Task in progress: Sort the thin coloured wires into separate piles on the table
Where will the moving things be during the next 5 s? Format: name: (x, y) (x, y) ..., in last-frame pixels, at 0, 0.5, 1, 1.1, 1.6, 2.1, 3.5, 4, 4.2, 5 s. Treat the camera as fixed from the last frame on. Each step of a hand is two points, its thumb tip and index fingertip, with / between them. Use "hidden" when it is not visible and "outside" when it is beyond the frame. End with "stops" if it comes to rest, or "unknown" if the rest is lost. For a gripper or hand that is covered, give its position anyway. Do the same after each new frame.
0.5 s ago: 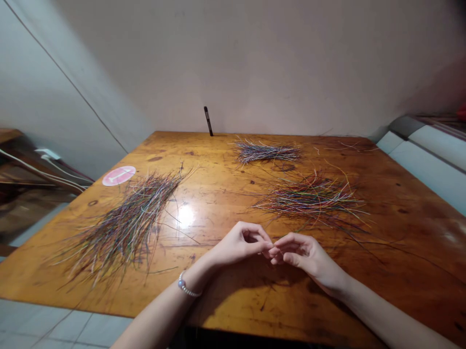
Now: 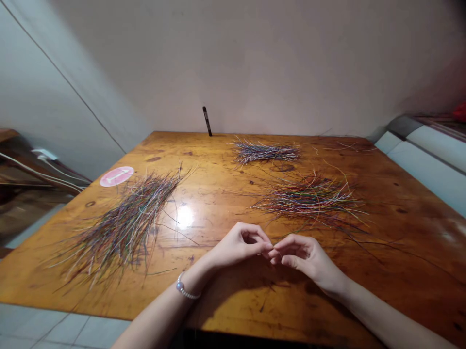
thin coloured wire: (273, 247) (274, 247) (273, 244) (273, 244) (273, 243) (274, 242) (270, 233) (245, 216) (238, 209) (133, 195)
left hand: (275, 248)/(271, 252) (276, 247)/(271, 252) (274, 244)/(272, 249) (274, 243)/(272, 249) (274, 242)/(271, 248) (274, 242)/(270, 248) (263, 232)/(262, 237) (244, 216)/(242, 221) (237, 210)/(236, 213) (137, 192)/(136, 187)
right hand: (278, 262)/(275, 254) (279, 253)/(276, 251) (283, 249)/(280, 247) (282, 250)/(280, 248) (281, 252)/(278, 248) (281, 252)/(275, 247) (288, 232)/(287, 237) (299, 221)/(298, 225) (297, 221)/(293, 222) (288, 231)/(286, 227)

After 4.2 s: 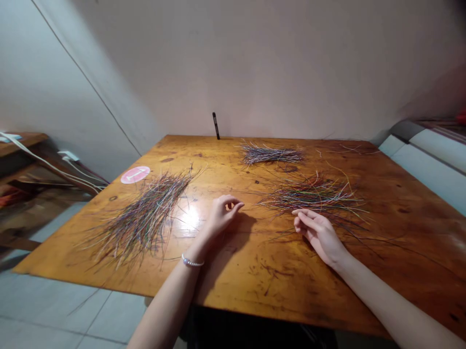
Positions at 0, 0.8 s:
thin coloured wire: (245, 204) (153, 188)
left hand: (243, 205)/(242, 208) (157, 186)/(155, 182)
right hand: (298, 214)/(295, 216) (291, 223)/(288, 220)

